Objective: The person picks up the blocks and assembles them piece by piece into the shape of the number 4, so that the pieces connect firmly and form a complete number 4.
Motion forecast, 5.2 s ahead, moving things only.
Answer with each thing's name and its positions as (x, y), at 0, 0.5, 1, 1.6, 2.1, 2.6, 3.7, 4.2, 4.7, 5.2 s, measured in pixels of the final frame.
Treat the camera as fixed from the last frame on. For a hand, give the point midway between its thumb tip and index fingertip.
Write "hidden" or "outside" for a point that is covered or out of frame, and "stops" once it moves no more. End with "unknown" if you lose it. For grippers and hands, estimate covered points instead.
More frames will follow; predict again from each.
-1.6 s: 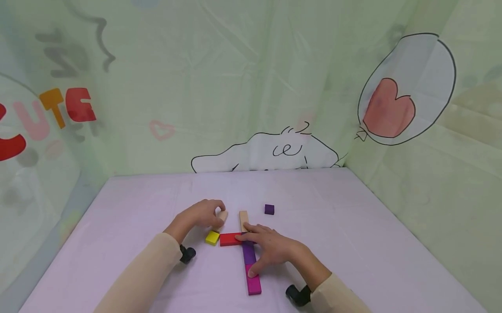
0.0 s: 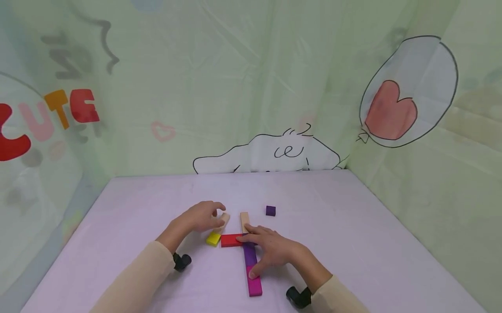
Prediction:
small dark purple cube: (271, 210) (271, 210) (271, 210) (271, 210) (271, 210) (271, 210) (245, 201) (234, 202) (232, 206) (230, 207)
left hand: (236, 218) (244, 249) (241, 268) (235, 253) (232, 244) (238, 233) (234, 230) stops
right hand: (254, 256) (254, 256) (254, 254) (254, 254) (263, 229) (282, 205) (254, 202) (243, 201) (240, 204) (238, 206)

